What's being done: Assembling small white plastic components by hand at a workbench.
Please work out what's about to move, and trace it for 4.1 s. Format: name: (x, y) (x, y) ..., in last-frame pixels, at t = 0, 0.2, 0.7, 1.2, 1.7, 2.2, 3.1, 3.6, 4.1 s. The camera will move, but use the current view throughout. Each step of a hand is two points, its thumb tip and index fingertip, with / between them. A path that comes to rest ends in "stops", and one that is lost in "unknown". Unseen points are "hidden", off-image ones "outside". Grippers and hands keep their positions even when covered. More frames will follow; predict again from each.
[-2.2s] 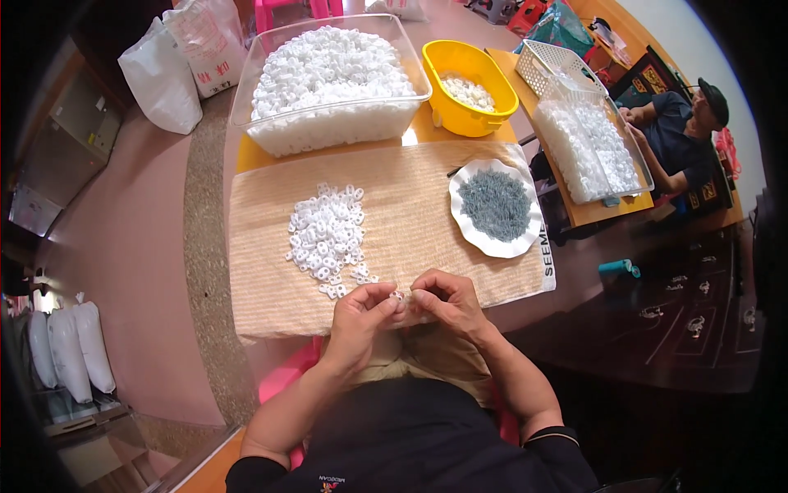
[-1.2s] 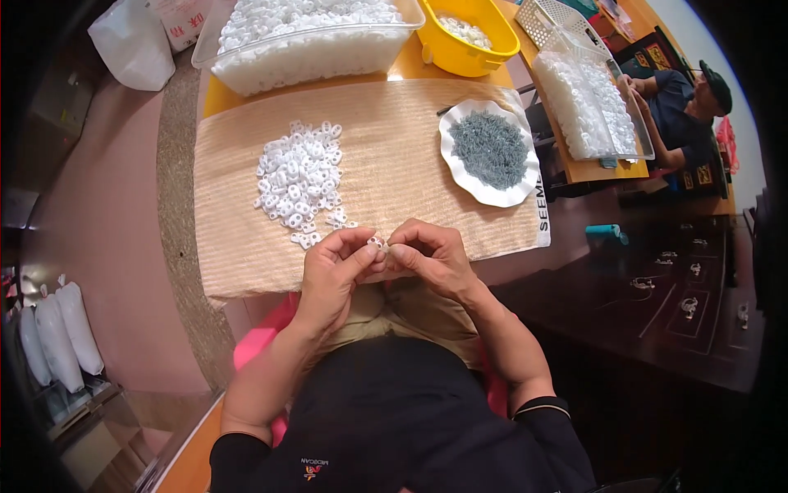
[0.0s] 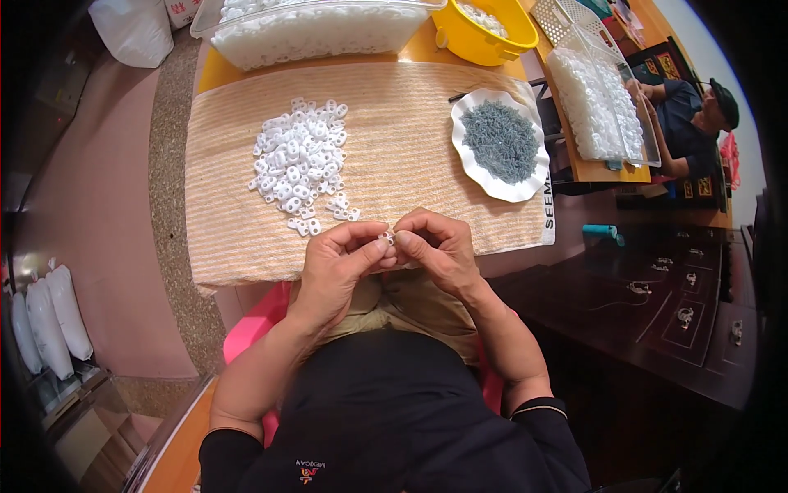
small white plastic piece: (387, 238) (387, 238) (387, 242) (387, 239) (386, 235) (388, 237) (390, 236) (372, 224) (344, 213)
left hand: (380, 241)/(387, 228) (381, 242)/(389, 230) (384, 245)/(390, 232) (389, 248)/(394, 236) (383, 240)/(387, 226) (384, 241)/(387, 227) (387, 241)/(390, 229) (366, 228)/(366, 214) (338, 221)/(339, 206)

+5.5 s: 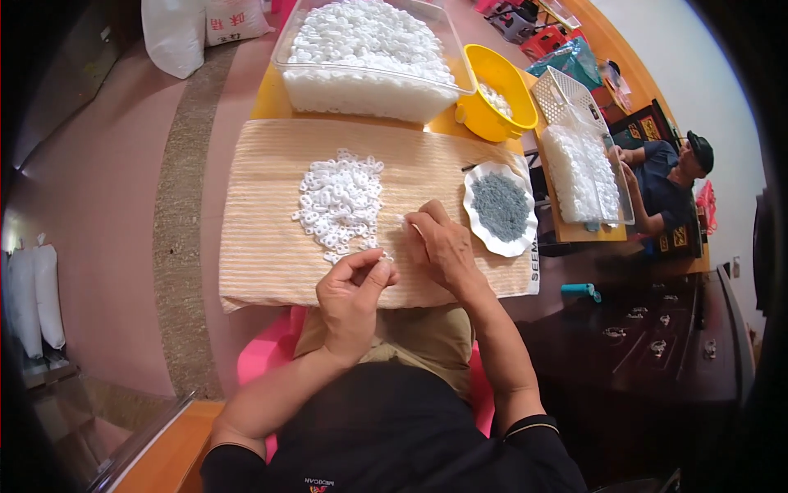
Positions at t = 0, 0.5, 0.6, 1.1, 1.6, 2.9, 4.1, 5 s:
small white plastic piece: (385, 256) (386, 256) (387, 255) (387, 257) (390, 258) (395, 267) stops
small white plastic piece: (401, 221) (413, 229) (413, 229) (411, 234) hidden (408, 259) (406, 265) (406, 268)
left hand: (384, 267)/(382, 253) (383, 263)/(383, 252) (384, 262)/(383, 252) (385, 264)/(383, 252) (387, 263)/(385, 254) (392, 270)/(391, 262) (395, 272)/(394, 264) (397, 275)/(398, 265)
right hand: (410, 232)/(410, 223) (434, 236)/(432, 224) (430, 235)/(428, 223) (420, 241)/(418, 233) (425, 248)/(421, 237) (414, 268)/(404, 252) (411, 275)/(401, 256) (412, 277)/(402, 259)

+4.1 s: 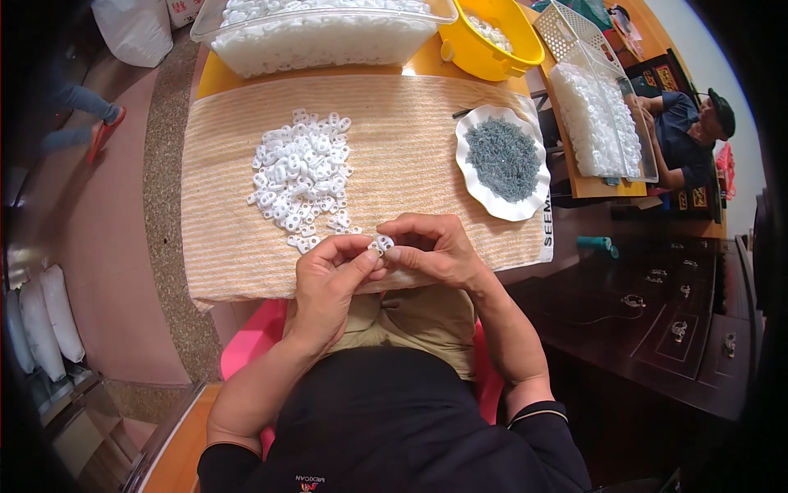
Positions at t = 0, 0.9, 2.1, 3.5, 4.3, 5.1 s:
small white plastic piece: (374, 249) (379, 248) (390, 258) hidden hidden hidden
small white plastic piece: hidden hidden hidden (340, 223) (379, 247) (377, 248)
left hand: (372, 253)/(371, 242) (374, 256)/(375, 243) (385, 261)/(380, 250) (409, 281)/(407, 275) (370, 246)/(378, 244) (374, 251)/(378, 238)
right hand: (393, 255)/(379, 232) (393, 258)/(380, 235) (396, 268)/(385, 248) (357, 229)/(355, 216) (385, 254)/(375, 238) (389, 252)/(383, 244)

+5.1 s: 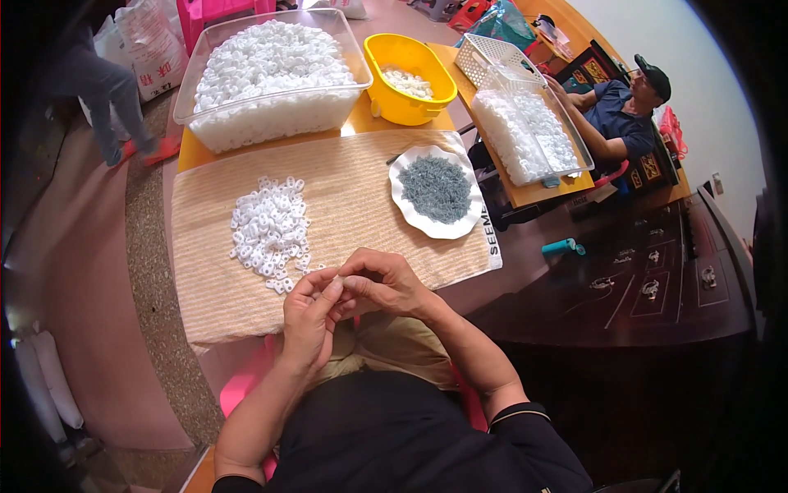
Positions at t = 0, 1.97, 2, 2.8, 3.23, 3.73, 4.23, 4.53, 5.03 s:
left hand: (336, 282)/(338, 272) (348, 290)/(346, 290) (349, 291)/(346, 290) (349, 292)/(345, 290) (348, 292)/(344, 290) (349, 291)/(345, 287) stops
right hand: (348, 281)/(343, 276) (413, 210)/(409, 201) (412, 211)/(410, 202) (411, 218)/(417, 218) (410, 227)/(418, 227) (427, 214)/(429, 213) (434, 208)/(433, 204) (437, 207)/(436, 201) (440, 209)/(440, 205)

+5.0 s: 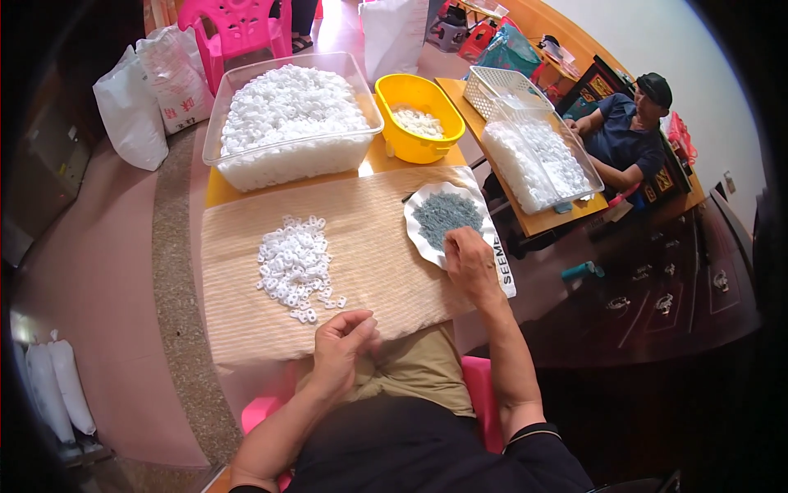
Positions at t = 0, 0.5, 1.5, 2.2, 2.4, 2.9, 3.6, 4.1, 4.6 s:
right hand: (453, 242)/(452, 239) (453, 242)/(452, 236) (385, 311)/(386, 312) (381, 319)/(380, 319) (380, 315)/(379, 319) (383, 315)/(382, 313) (379, 317)/(381, 318) (437, 254)/(437, 246) (377, 322)/(372, 313)

